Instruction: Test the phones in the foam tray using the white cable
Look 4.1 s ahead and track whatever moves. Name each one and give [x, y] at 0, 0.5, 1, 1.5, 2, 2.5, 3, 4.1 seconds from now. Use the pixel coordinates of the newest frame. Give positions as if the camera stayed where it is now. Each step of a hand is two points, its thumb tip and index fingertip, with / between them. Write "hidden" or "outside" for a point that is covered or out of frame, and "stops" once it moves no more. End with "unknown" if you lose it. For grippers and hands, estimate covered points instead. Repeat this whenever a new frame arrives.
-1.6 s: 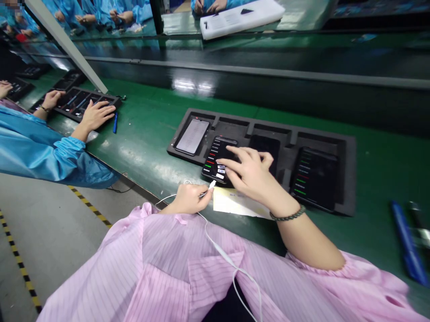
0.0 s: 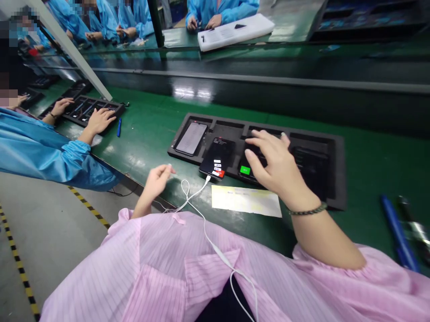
left hand: [174, 165]/[173, 175] [115, 127]/[130, 141] unknown
right hand: [248, 151]/[241, 141] [223, 186]/[217, 184] [215, 183]/[216, 182] [217, 181]/[219, 181] [218, 179]/[220, 181] [218, 180]/[219, 181] [218, 179]/[219, 180] [211, 181]/[213, 166]

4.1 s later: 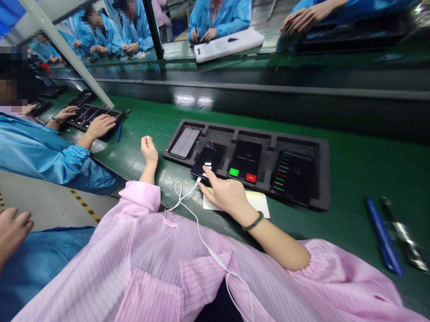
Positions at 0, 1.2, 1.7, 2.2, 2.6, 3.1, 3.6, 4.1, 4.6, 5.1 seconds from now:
white cable with inline remote: [198, 228] [203, 234] [203, 221] [203, 221] [203, 221] [203, 221] [203, 221] [205, 223] [207, 227] [207, 227]
left hand: [145, 132]/[151, 142] [197, 178]/[193, 181] unknown
right hand: [201, 182]/[204, 168] [203, 189]/[206, 189] [204, 188]/[206, 190] [204, 189]/[206, 191] [204, 189]/[204, 190] [204, 189]/[204, 190] [203, 189]/[204, 191] [204, 190]/[204, 192] [207, 189]/[204, 189] [209, 182]/[207, 183]

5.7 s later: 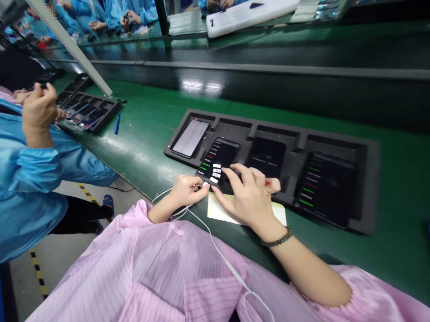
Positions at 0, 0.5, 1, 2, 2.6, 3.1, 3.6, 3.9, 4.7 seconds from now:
right hand: [215, 183]/[222, 169] [215, 181]/[213, 164] [214, 181]/[213, 171] [215, 182]/[214, 176] [213, 183]/[223, 168] [215, 182]/[225, 170] [214, 184]/[224, 177] stops

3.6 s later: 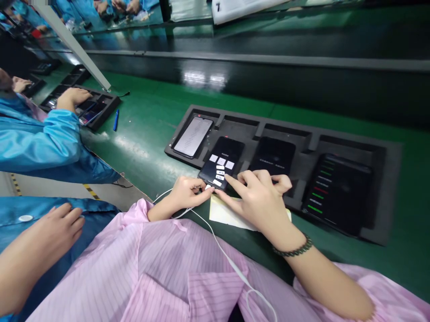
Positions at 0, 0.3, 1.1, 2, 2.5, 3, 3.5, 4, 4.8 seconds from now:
white cable with inline remote: [211, 229] [211, 229] [211, 230] [209, 233] [204, 241] [196, 238] [203, 231] stops
left hand: [212, 189]/[201, 196] [212, 188]/[201, 196] [212, 189]/[200, 196] [204, 187]/[191, 199] [93, 175]/[104, 186] outside/[28, 173] [181, 151]/[187, 170] [185, 149]/[189, 170] [186, 150]/[190, 170]
right hand: [217, 186]/[227, 178] [217, 186]/[227, 179] [217, 187]/[226, 178] [206, 183]/[218, 160] [223, 192]/[231, 175] [206, 180]/[219, 163] [208, 181]/[217, 165] [214, 171]/[226, 157] [214, 175]/[226, 162]

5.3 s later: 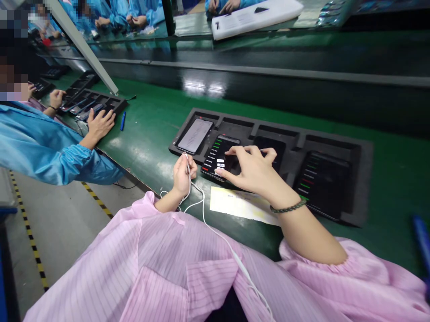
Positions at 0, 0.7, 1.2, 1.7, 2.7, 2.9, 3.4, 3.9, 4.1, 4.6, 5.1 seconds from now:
white cable with inline remote: [204, 219] [194, 223] [179, 228] [160, 234] [193, 225] [193, 224] [194, 221] [195, 221] [194, 219] [191, 218] [172, 237]
left hand: [184, 147]/[188, 165] [40, 225]/[75, 205] unknown
right hand: [215, 168]/[225, 157] [215, 190]/[220, 190] [213, 185]/[216, 193] [176, 245]/[173, 239] [211, 191]/[212, 201] [211, 183]/[213, 191] [232, 136]/[235, 140] [225, 138]/[227, 138] [227, 140]/[227, 139] [224, 213]/[204, 200] [229, 285]/[213, 293]

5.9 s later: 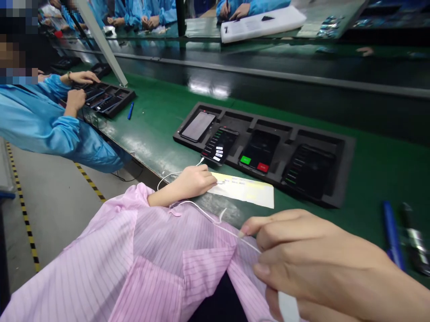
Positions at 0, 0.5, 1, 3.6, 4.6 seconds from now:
white cable with inline remote: [202, 212] [214, 203] [217, 194] hidden [187, 193]
left hand: [215, 183]/[211, 187] [194, 177]/[192, 179] [188, 174]/[181, 175] unknown
right hand: [247, 267]/[246, 296] [268, 243]/[266, 255] [265, 220]/[256, 234] [206, 184]/[188, 149] [138, 146]/[126, 120]

